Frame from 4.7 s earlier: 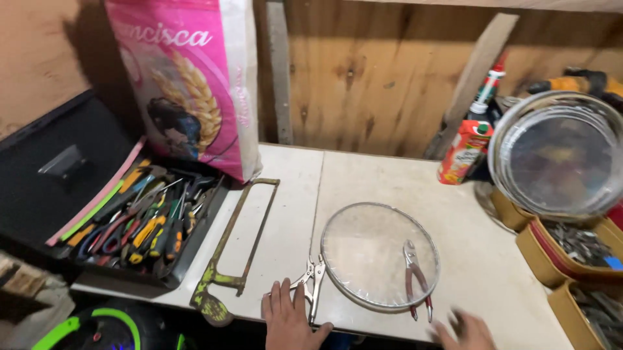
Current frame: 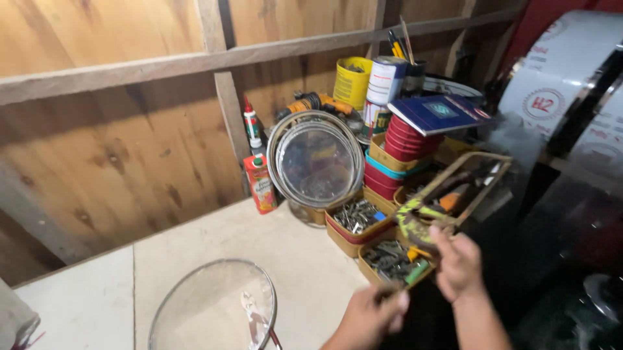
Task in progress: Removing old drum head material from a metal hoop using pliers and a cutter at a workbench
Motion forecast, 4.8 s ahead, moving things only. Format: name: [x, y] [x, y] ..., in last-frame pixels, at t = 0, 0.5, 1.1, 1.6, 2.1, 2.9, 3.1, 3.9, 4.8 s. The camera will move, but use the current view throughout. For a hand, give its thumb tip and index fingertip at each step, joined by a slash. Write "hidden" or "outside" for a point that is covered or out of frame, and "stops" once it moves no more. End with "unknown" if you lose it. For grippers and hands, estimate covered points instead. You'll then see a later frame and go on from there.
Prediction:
clear drum head with metal hoop: [213, 316] [213, 316] [213, 316] [213, 316] [213, 316] [214, 302] [205, 303] [232, 309] [229, 348]
green-handled hacksaw: [453, 199] [448, 175] [398, 202] stops
right hand: [434, 230]/[427, 229] [432, 184]/[441, 206] [398, 253]/[401, 256] [273, 301]/[281, 294] [280, 305]/[281, 300] [269, 287]/[266, 279] [265, 290]/[265, 280] [294, 329]/[294, 314] outside

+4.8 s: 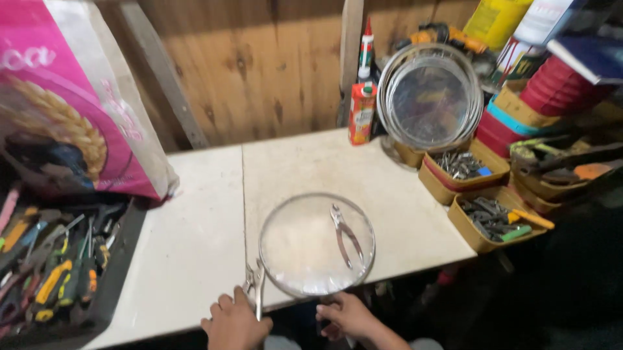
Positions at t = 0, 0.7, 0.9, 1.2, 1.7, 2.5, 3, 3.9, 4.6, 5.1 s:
clear drum head with metal hoop: [317, 245] [317, 244] [309, 242] [295, 247] [291, 248] [281, 245] [280, 253] [281, 253] [275, 262] [306, 269]
silver locking pliers: [255, 287] [272, 321] [289, 333] [298, 338] [283, 341] [231, 317] [283, 344] outside [290, 336] [313, 321]
left hand: [269, 321]/[237, 291] outside/[284, 320] outside/[301, 327] outside/[308, 345] outside outside/[254, 323] outside outside unknown
right hand: [318, 307]/[322, 307] [366, 234]/[367, 241] [360, 239]/[356, 239] [337, 273]/[339, 268] [312, 291]/[320, 287] [325, 268]/[329, 264] [311, 300]/[311, 302] [327, 254]/[336, 245] [322, 256]/[337, 258] [348, 236]/[346, 246]

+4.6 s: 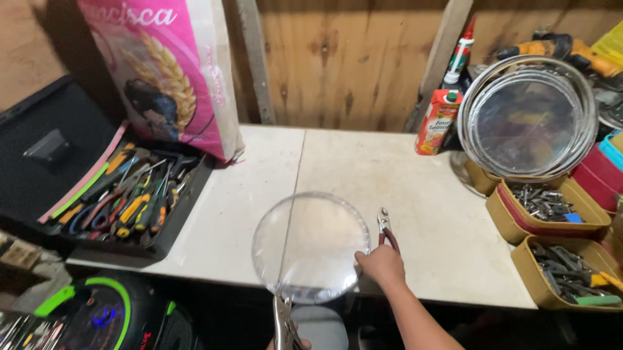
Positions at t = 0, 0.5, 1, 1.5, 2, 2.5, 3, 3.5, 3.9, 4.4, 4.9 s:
clear drum head with metal hoop: [311, 247] [341, 262] [397, 225] [404, 212] [362, 208] [365, 213] [362, 217] stops
silver locking pliers: [310, 320] [334, 314] [329, 306] [333, 313] [334, 305] [335, 295] [329, 285] stops
red-handled slip-joint pliers: [386, 231] [386, 231] [386, 231] [386, 231] [338, 233] stops
right hand: [359, 255]/[373, 262] [391, 243]/[386, 252] [401, 265]/[399, 260] [418, 239]/[422, 240] [379, 236]/[379, 237] [374, 253]/[374, 238] [366, 259]/[366, 242] [366, 259]/[365, 243] [366, 258]/[365, 244] [365, 259]/[363, 244] [372, 257]/[364, 247]

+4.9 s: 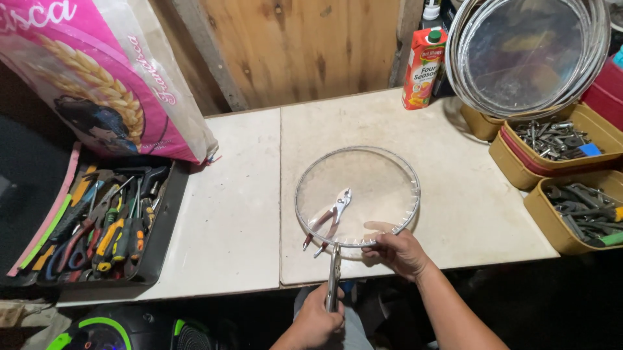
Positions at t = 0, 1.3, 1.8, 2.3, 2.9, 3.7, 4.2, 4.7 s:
left hand: [338, 315]/[342, 299] [341, 314]/[348, 298] [344, 318]/[351, 299] [340, 305]/[343, 294] [346, 302]/[345, 294] [346, 306]/[349, 295] [334, 306]/[340, 295] [345, 298]/[346, 290]

